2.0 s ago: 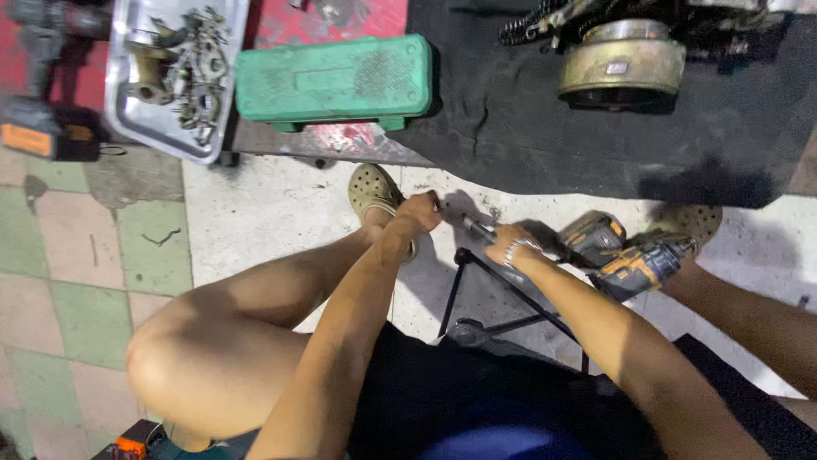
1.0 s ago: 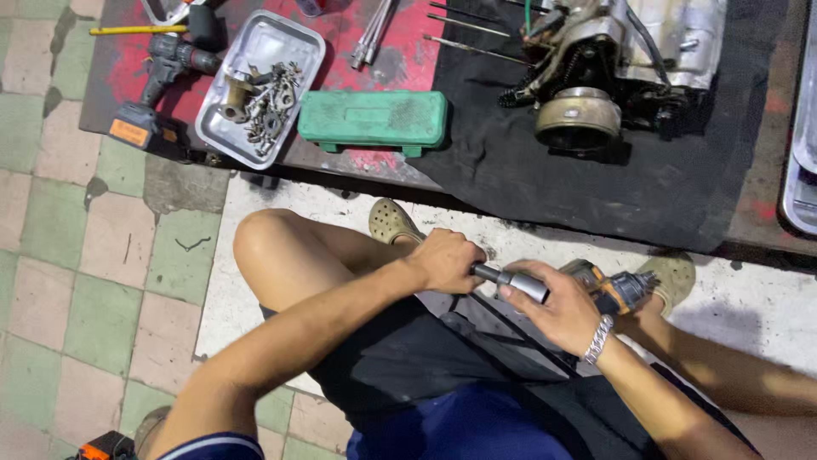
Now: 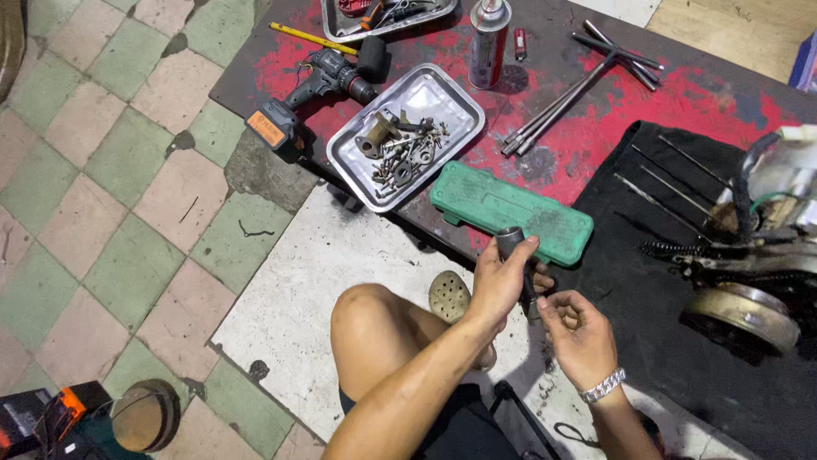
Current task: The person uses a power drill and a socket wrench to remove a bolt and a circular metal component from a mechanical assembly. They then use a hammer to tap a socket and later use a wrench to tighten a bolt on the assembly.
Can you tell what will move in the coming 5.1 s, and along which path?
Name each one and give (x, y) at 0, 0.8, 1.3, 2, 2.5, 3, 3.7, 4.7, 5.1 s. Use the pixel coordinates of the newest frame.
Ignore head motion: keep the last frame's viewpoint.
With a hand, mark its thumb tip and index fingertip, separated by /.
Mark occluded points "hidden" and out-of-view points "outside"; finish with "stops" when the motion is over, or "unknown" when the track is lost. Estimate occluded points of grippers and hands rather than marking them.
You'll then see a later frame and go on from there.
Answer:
steel flywheel puller with socket: (521, 271) (506, 234) (503, 203) (596, 253) (596, 248) (595, 249) (581, 273) (595, 263) (605, 260)
T-handle socket wrench: (571, 98) (584, 95) (604, 216) (696, 375) (668, 354) (666, 357) (686, 376) (711, 377) (716, 386)
left hand: (531, 238)/(527, 242) (511, 208)/(511, 215) (502, 187)/(501, 191) (604, 256)/(592, 249) (611, 253)/(598, 245) (606, 250)/(594, 246) (592, 273)/(562, 269) (595, 249)/(571, 261) (592, 246)/(581, 258)
right hand: (540, 303)/(544, 308) (552, 131)/(553, 135) (597, 293)/(582, 304) (649, 414)/(622, 423) (631, 407)/(615, 413) (629, 399)/(614, 408) (631, 403)/(608, 418) (645, 419)/(620, 428) (659, 418)/(631, 430)

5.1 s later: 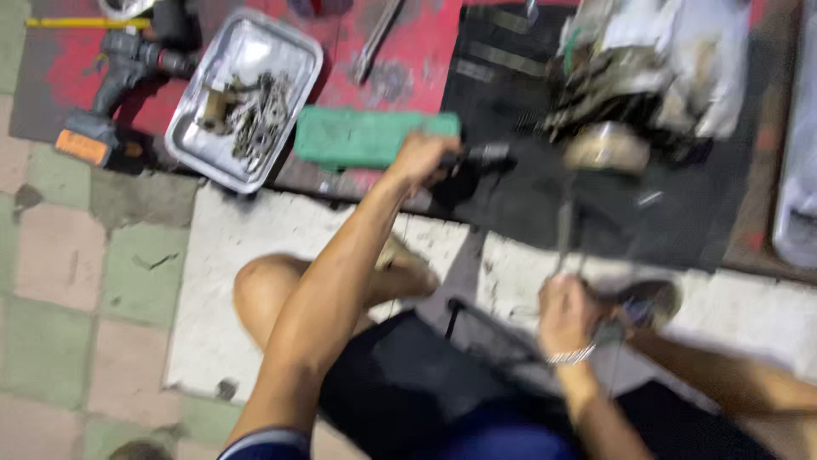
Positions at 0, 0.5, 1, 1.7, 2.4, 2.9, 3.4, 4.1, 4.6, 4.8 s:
steel flywheel puller with socket: (470, 156) (455, 171) (454, 165) (455, 163) (454, 165) (437, 162) (367, 124) (91, 133) outside outside
T-handle socket wrench: (564, 230) (555, 214) (536, 233) (554, 222) (551, 229) (469, 158) (431, 34) (377, 35) (377, 35) hidden
left hand: (454, 147)/(450, 163) (448, 163)/(445, 173) (465, 169)/(451, 160) (459, 167)/(447, 162) (457, 164)/(444, 162) (437, 161)/(426, 158) (368, 120)/(359, 136) outside outside outside
right hand: (554, 276)/(538, 297) (553, 264)/(539, 287) (527, 265)/(526, 280) (526, 260)/(521, 272) (524, 269)/(523, 278) (489, 199)/(490, 202) (409, 81)/(416, 52) (193, 77)/(209, 96) (164, 8)/(175, 11) (169, 16)/(187, 15)

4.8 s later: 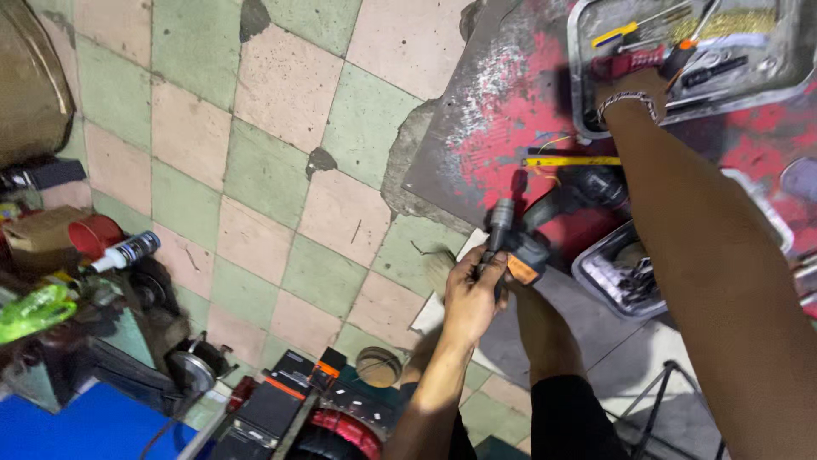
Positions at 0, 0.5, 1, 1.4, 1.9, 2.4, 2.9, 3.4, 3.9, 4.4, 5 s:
steel flywheel puller with socket: (495, 236) (440, 201) (432, 205) (439, 199) (442, 193) (447, 185) (441, 199) (435, 219) (424, 207) (463, 192) (415, 223)
silver combination wrench: hidden (652, 108) (468, 213) (490, 214) (484, 223) (519, 185) (486, 225) (471, 241) (496, 251) (502, 239) (509, 318)
left hand: (502, 256)/(506, 255) (443, 211)/(437, 196) (440, 209)/(436, 197) (439, 194)/(431, 186) (445, 197)/(439, 191) (451, 183)/(445, 182) (436, 195)/(434, 193) (428, 206)/(434, 213) (427, 201)/(423, 204) (436, 179)/(446, 185) (402, 208)/(405, 206)
right hand: (608, 74)/(625, 71) (634, 138)/(623, 145) (457, 248)/(464, 254) (464, 251)/(473, 251) (463, 246)/(467, 244) (484, 234)/(493, 237) (464, 250)/(469, 246) (459, 257)/(460, 258) (458, 267)/(474, 254) (482, 260)/(488, 262) (473, 264)/(464, 280)

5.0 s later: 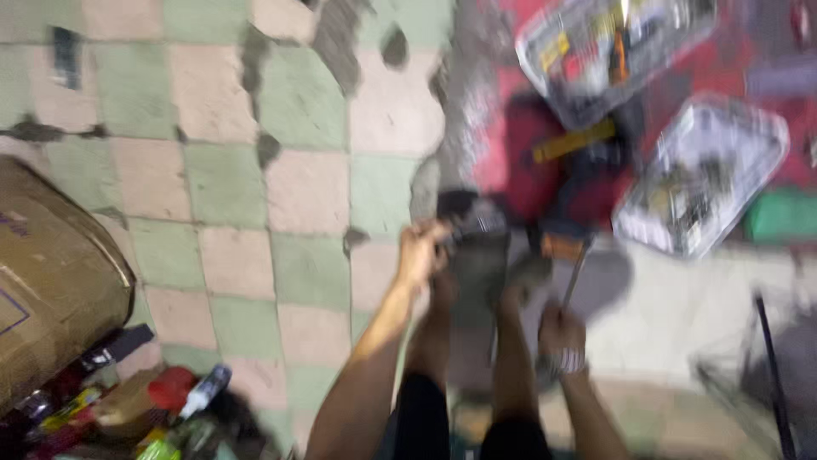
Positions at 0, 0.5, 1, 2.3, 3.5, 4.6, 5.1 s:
steel flywheel puller with socket: (460, 230) (467, 278) (490, 328) (500, 343) (543, 339) (643, 359) outside
silver combination wrench: (573, 284) (573, 220) (594, 227) (578, 220) (695, 304) outside outside
left hand: (445, 222)/(446, 221) (460, 290)/(469, 274) (496, 363)/(483, 316) (529, 388)/(493, 326) (506, 326)/(490, 319) (658, 368)/(662, 311) outside
right hand: (520, 252)/(519, 270) (532, 257)/(508, 260) (559, 284)/(522, 272) (562, 279)/(526, 276) (632, 342)/(607, 355) (741, 383)/(728, 380) outside

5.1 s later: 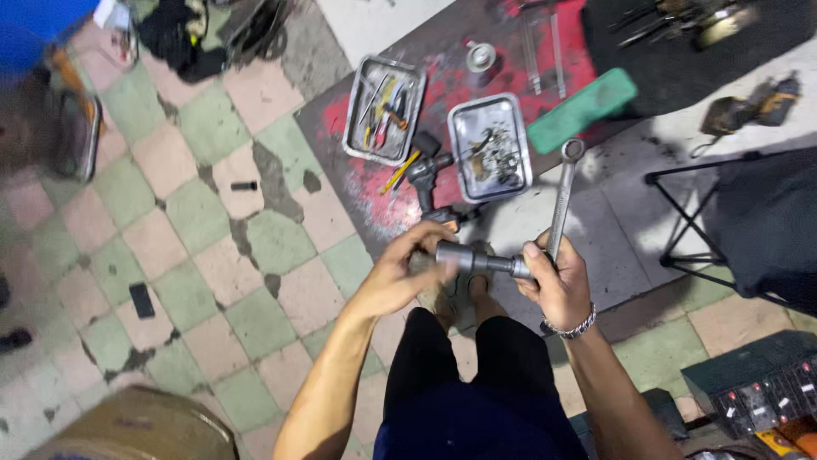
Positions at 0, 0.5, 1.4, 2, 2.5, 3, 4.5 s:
steel flywheel puller with socket: (480, 261) (599, 308) outside outside outside outside (727, 118)
silver combination wrench: (562, 208) (731, 292) outside outside outside outside (766, 21)
left hand: (454, 273)/(454, 239) (565, 303)/(577, 256) outside outside outside outside (708, 98)/(707, 105)
right hand: (531, 248)/(535, 256) (668, 324)/(665, 337) outside outside outside outside (739, 126)/(734, 118)

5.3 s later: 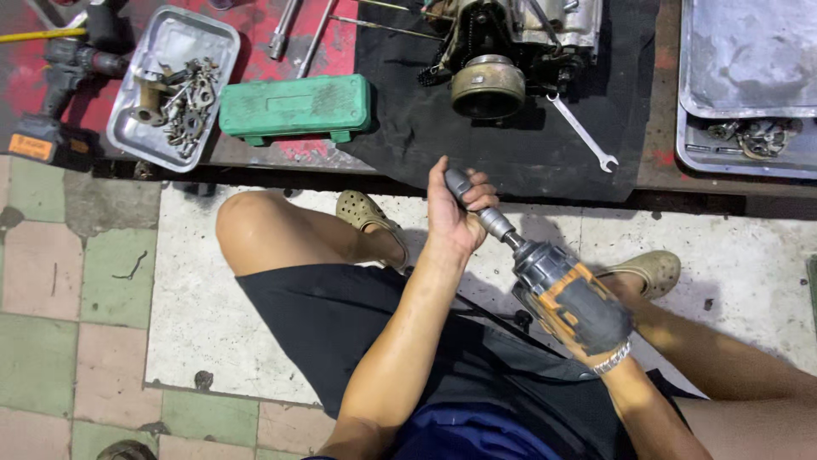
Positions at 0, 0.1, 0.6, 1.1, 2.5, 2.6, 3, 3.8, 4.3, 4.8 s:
steel flywheel puller with socket: (477, 204) (473, 207) (480, 220) (481, 224) (482, 224) (483, 223) (482, 226) (477, 225) (485, 230) (485, 231)
orange and black impact wrench: (569, 298) (565, 299) (549, 305) (558, 314) (575, 308) (575, 307) (573, 310) (571, 311) (569, 316) (562, 319)
left hand: (442, 158)/(465, 175) (441, 162)/(460, 177) (459, 173)/(469, 191) (465, 172)/(466, 185) (457, 170)/(456, 190) (456, 169)/(455, 189) (456, 172)/(453, 192) (452, 172)/(451, 191) (465, 173)/(465, 191) (469, 177)/(467, 193)
right hand: (538, 304)/(553, 268) (530, 310)/(542, 274) (533, 314)/(541, 284) (527, 315)/(538, 292) (538, 303)/(553, 287) (537, 303)/(553, 287) (540, 304)/(555, 288) (541, 305)/(555, 287) (541, 311)/(551, 292) (535, 307)/(542, 287)

